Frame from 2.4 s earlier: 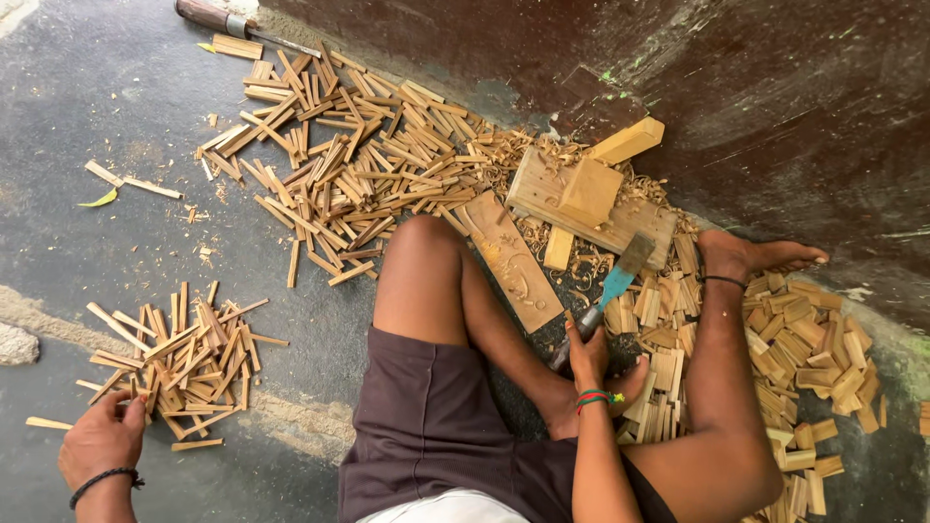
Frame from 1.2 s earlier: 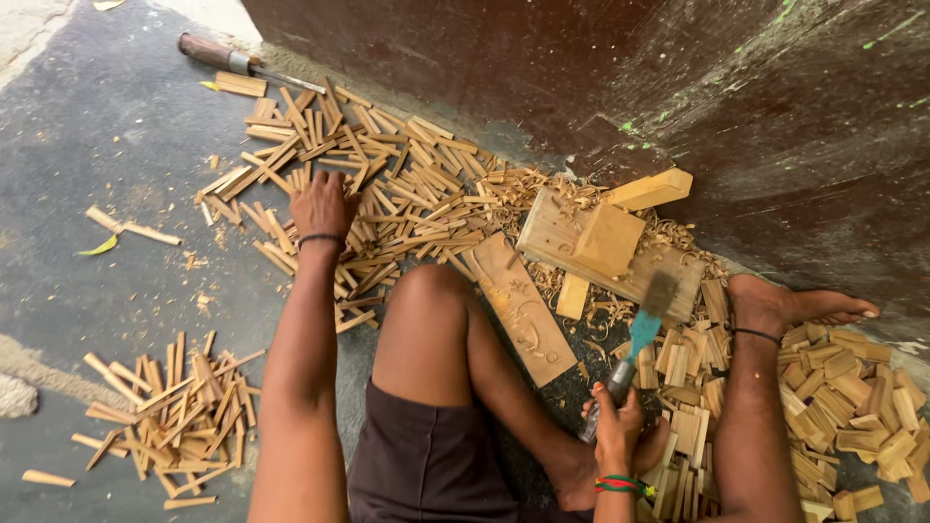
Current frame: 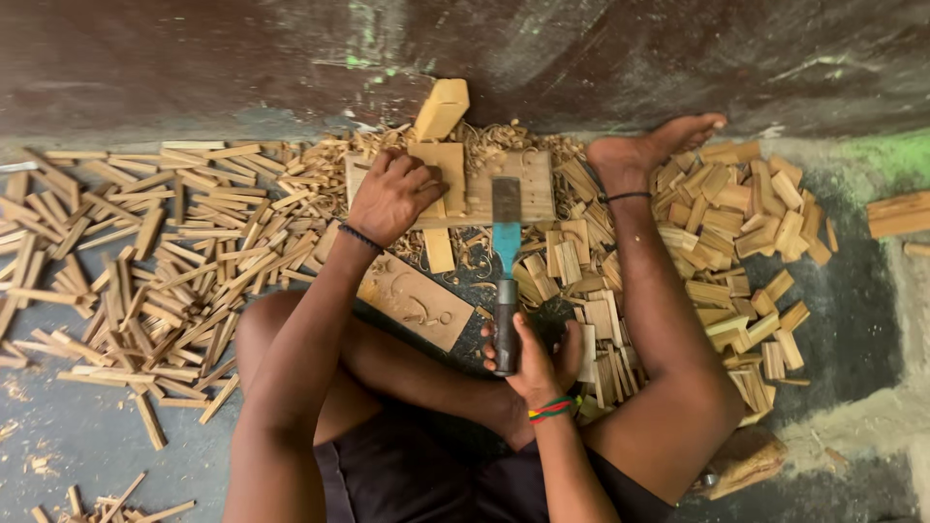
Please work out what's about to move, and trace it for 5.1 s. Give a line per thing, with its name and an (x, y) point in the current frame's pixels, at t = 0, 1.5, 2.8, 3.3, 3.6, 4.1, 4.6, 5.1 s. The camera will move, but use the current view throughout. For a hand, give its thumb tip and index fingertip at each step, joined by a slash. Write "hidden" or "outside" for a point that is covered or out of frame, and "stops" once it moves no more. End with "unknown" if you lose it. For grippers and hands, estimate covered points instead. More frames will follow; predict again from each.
wide chisel with blue blade and dark handle: (506, 276) (505, 279) (515, 279) (516, 281) (510, 297) (491, 301) (486, 301) (475, 294)
left hand: (424, 192)/(441, 186) (441, 195)/(435, 175) (457, 205)/(431, 157) (451, 202)/(425, 156) (516, 253)/(501, 199) (541, 280)/(517, 274) (534, 277)/(503, 278) (525, 272)/(502, 272)
right hand: (521, 316)/(501, 311) (508, 325)/(515, 292) (512, 329)/(532, 298) (519, 331)/(537, 299) (523, 349)/(532, 314) (514, 349)/(515, 315) (509, 347)/(508, 315) (484, 344)/(493, 312)

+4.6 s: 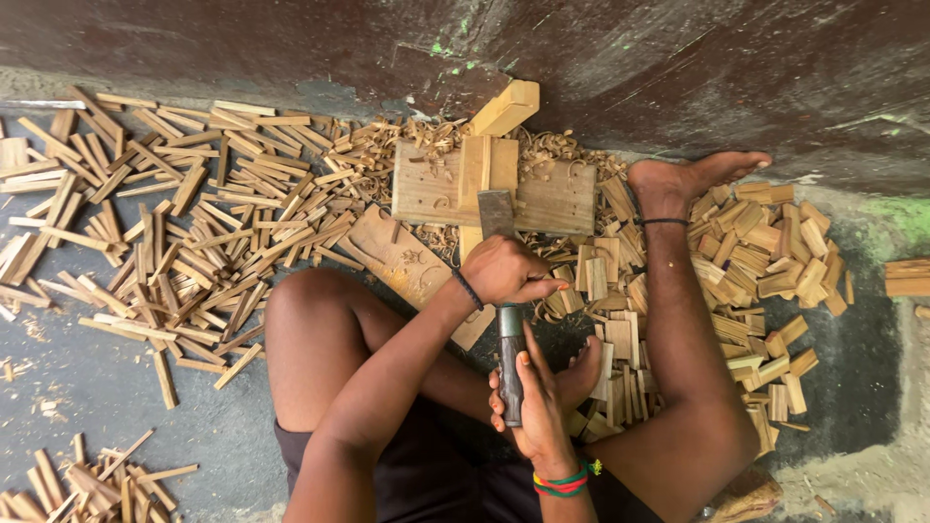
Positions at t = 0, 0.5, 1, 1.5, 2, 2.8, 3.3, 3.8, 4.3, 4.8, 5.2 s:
wide chisel with blue blade and dark handle: (507, 305) (497, 297) (495, 267) (495, 236) (556, 275) (518, 287) (516, 289) (518, 292) (543, 293) (542, 301) (529, 302)
left hand: (561, 288)/(527, 284) (551, 282)/(526, 278) (551, 248)/(520, 242) (548, 218)/(525, 210) (484, 201)/(468, 171) (489, 188)/(484, 160) (492, 189)/(487, 161) (481, 190)/(472, 136) (478, 191)/(466, 138) (496, 201)/(470, 139) (582, 302)/(569, 273)
right hand: (526, 354)/(525, 322) (501, 348)/(510, 316) (499, 300)/(508, 272) (503, 272)/(504, 245) (558, 318)/(562, 290) (528, 334)/(533, 306) (521, 334)/(530, 304) (523, 337)/(533, 306) (546, 337)/(553, 307) (548, 351)/(554, 316) (538, 352)/(543, 315)

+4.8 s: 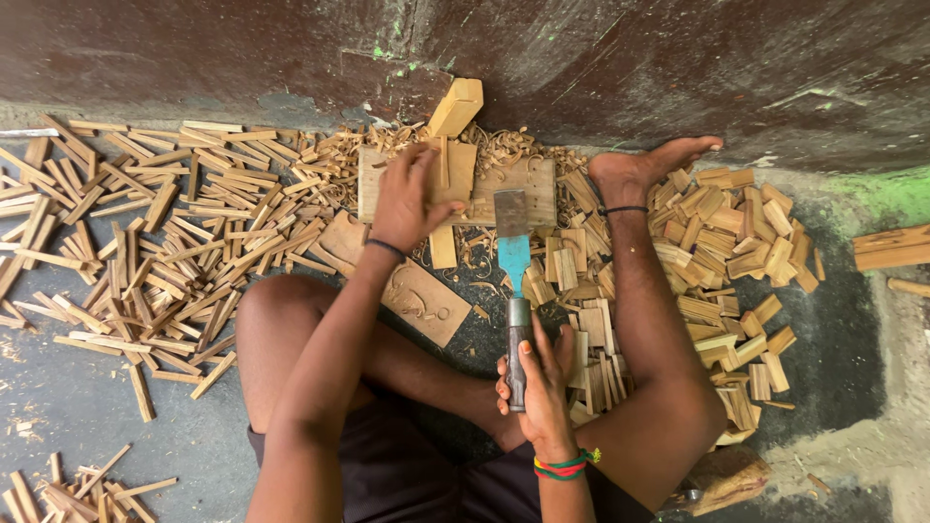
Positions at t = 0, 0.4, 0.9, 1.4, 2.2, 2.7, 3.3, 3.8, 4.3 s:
wide chisel with blue blade and dark handle: (517, 296) (504, 298) (485, 294) (483, 291) (471, 295) (464, 247) (474, 247) (531, 253) (532, 264)
left hand: (465, 202)/(435, 144) (554, 292)/(540, 266) (530, 275)/(508, 271) (524, 268)/(500, 268) (514, 274)/(486, 272) (506, 239)/(483, 234) (508, 226)/(494, 222) (453, 205)/(442, 175) (455, 196)/(452, 180)
right hand: (525, 344)/(531, 310) (515, 345)/(520, 311) (503, 337)/(504, 304) (503, 335)/(501, 304) (483, 339)/(485, 311) (477, 298)/(479, 274) (492, 282)/(485, 260) (548, 297)/(523, 302) (549, 301)/(525, 305)

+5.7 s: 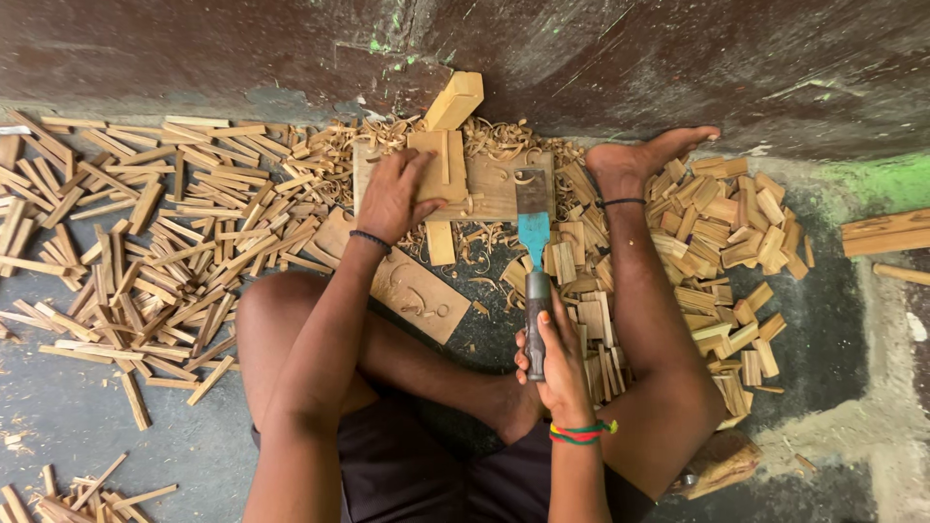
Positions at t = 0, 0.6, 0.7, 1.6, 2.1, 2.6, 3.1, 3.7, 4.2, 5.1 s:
wide chisel with blue blade and dark handle: (538, 272) (537, 286) (540, 282) (486, 292) (482, 290) (479, 264) (475, 239) (500, 286) (487, 294) (486, 290)
left hand: (450, 207)/(431, 149) (526, 264)/(515, 220) (539, 272)/(529, 232) (531, 271)/(504, 271) (528, 266)/(503, 269) (526, 241)/(495, 244) (527, 218)/(502, 214) (546, 263)/(523, 259) (529, 271)/(511, 271) (527, 265)/(509, 267)
right hand: (543, 314)/(546, 283) (526, 326)/(547, 296) (536, 325)/(548, 297) (508, 334)/(506, 301) (494, 335)/(498, 303) (483, 301)/(486, 277) (491, 273)/(487, 248) (520, 329)/(515, 298) (502, 338)/(506, 306) (494, 333)/(500, 304)

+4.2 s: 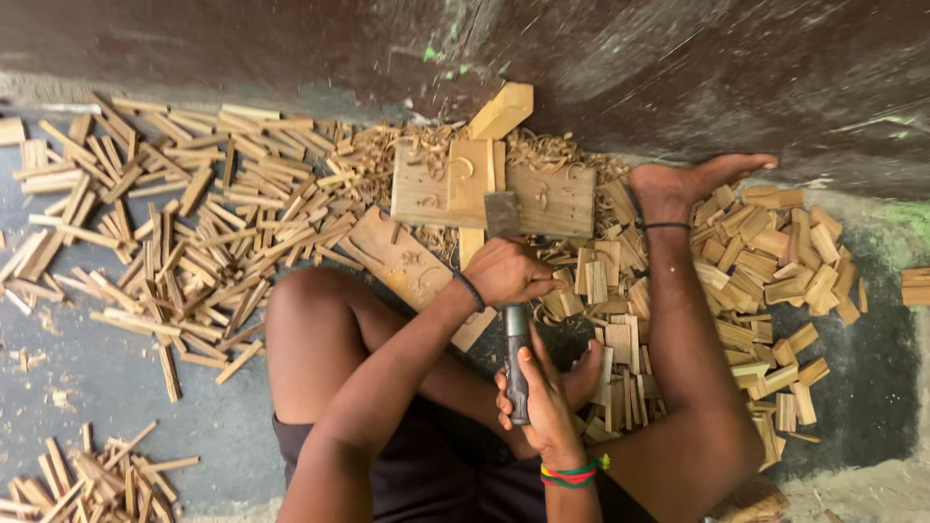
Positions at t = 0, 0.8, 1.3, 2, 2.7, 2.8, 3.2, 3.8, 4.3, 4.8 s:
wide chisel with blue blade and dark handle: (513, 305) (512, 301) (512, 290) (497, 251) (572, 284) (567, 288) (562, 288) (570, 290) (538, 299) (511, 309)
left hand: (558, 287)/(539, 284) (556, 280)/(537, 280) (555, 270)/(532, 267) (539, 233)/(524, 230) (481, 205)/(474, 174) (483, 201)/(476, 168) (486, 203)/(485, 178) (478, 196)/(476, 164) (506, 235)/(493, 171) (558, 303)/(529, 290)
right hand: (524, 351)/(530, 319) (516, 346)/(524, 316) (718, 194)/(704, 184) (692, 193)/(680, 181) (573, 323)/(575, 297) (568, 326)/(568, 302) (561, 328)/(564, 304) (568, 334)/(573, 306) (543, 348)/(549, 316) (523, 359)/(525, 323)

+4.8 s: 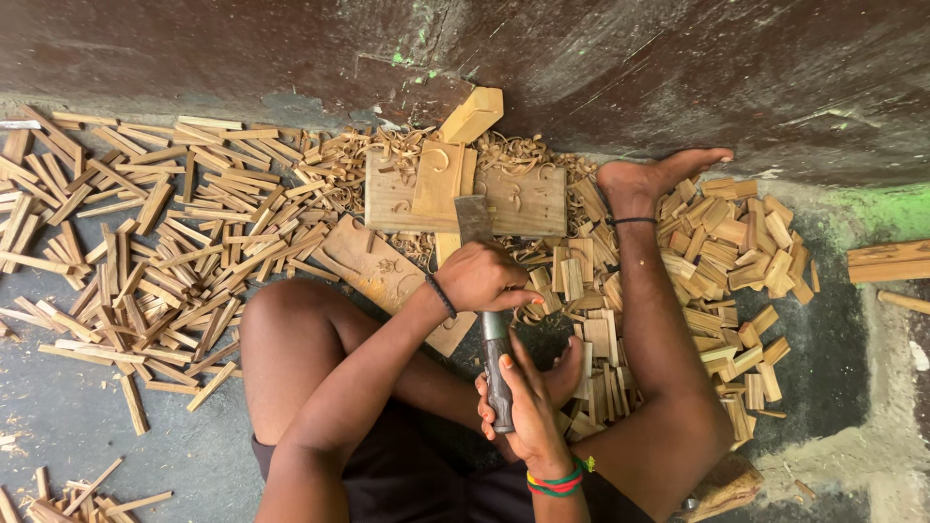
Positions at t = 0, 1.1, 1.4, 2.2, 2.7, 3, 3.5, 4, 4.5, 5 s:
wide chisel with blue blade and dark handle: (491, 311) (477, 308) (478, 292) (501, 262) (549, 302) (541, 301) (545, 302) (545, 304) (541, 306) (534, 305)
left hand: (537, 303)/(508, 291) (521, 291)/(490, 284) (522, 277)/(491, 272) (538, 249)/(519, 239) (477, 217)/(452, 173) (474, 204)/(458, 169) (465, 204)/(440, 184) (456, 203)/(431, 185) (453, 208)/(433, 171) (447, 208)/(430, 189)
right hand: (506, 360)/(506, 324) (479, 354)/(485, 322) (480, 339)/(488, 308) (513, 306)/(511, 278) (549, 342)/(546, 327) (542, 344)/(544, 317) (545, 344)/(545, 320) (544, 345)/(546, 320) (540, 349)/(543, 322) (534, 351)/(538, 321)

